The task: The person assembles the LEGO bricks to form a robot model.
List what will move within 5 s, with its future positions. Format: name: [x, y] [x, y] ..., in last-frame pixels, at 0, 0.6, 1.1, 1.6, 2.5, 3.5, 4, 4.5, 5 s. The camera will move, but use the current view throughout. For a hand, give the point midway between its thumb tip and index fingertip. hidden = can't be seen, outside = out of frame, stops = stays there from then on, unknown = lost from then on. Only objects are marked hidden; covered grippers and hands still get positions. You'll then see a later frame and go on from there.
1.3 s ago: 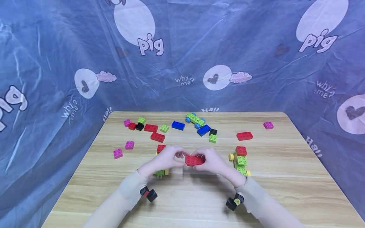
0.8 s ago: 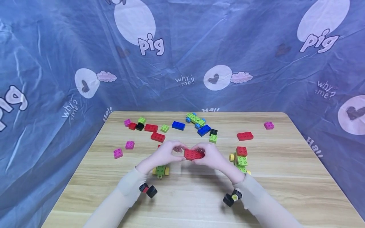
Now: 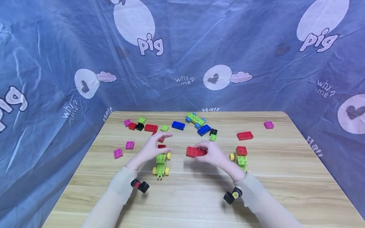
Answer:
green yellow-wheeled base with red top brick: [161, 162] [161, 162] [161, 162] [162, 162] [172, 164] [185, 168] stops
left hand: [175, 143] [167, 147] [167, 149] [167, 150] [179, 150] [192, 157] [193, 160] stops

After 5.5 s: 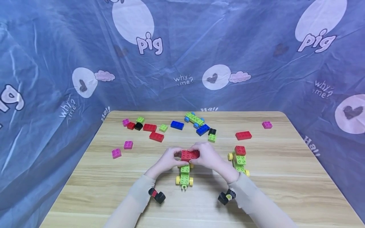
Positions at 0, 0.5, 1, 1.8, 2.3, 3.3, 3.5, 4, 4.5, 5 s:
left hand: [192, 160] [191, 161] [191, 161] [191, 161] [191, 161] [190, 160] [190, 158] [193, 152] [202, 143] [212, 145]
right hand: [191, 158] [192, 158] [189, 157] [188, 157] [188, 157] [189, 154] [192, 150] [212, 139] [233, 139] [242, 145]

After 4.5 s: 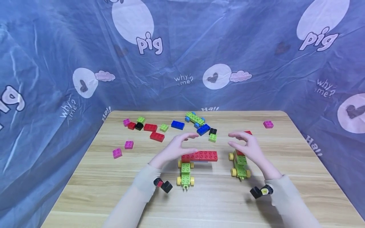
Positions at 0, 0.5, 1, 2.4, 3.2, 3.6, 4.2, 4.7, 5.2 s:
long red brick assembly: [200, 156] [200, 156] [203, 155] [200, 150] [201, 150] [201, 150] [202, 150] stops
green yellow-wheeled base with red top brick: [240, 163] [240, 163] [240, 162] [220, 166] [213, 167] stops
left hand: [202, 143] [213, 145] [217, 155] [212, 153] [213, 153] [213, 153] [214, 154] [215, 151] [219, 151]
right hand: [234, 139] [243, 145] [244, 151] [221, 154] [214, 157] stops

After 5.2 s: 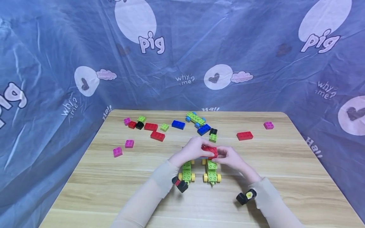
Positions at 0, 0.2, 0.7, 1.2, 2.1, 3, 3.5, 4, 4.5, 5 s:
left hand: [219, 152] [219, 152] [220, 153] [219, 153] [219, 153] [220, 153] [219, 153] [219, 150] [205, 140] [182, 133]
right hand: [215, 157] [215, 157] [215, 157] [215, 157] [215, 157] [215, 157] [215, 157] [215, 157] [212, 151] [206, 153]

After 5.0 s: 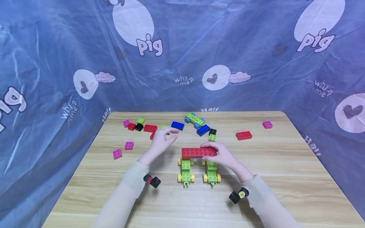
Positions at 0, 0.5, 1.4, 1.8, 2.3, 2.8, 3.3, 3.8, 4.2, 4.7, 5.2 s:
small black square brick: [139, 127] [139, 127] [139, 127] [139, 128] [139, 129] [138, 130] [139, 130] [140, 131] [143, 130] [156, 130] [169, 135]
left hand: [181, 134] [157, 131] [143, 128] [144, 129] [143, 129] [142, 130] [143, 130] [143, 131] [147, 130] [161, 130] [176, 135]

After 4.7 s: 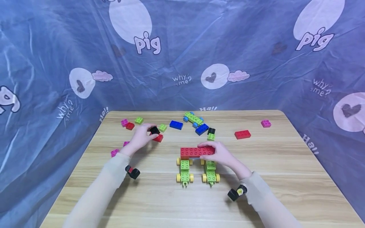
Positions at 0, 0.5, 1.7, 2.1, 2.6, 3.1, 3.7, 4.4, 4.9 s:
small black square brick: [155, 130] [168, 135] [179, 150] stops
left hand: [159, 130] [174, 134] [186, 150] [186, 151] stops
right hand: [202, 153] [197, 151] [195, 153] stops

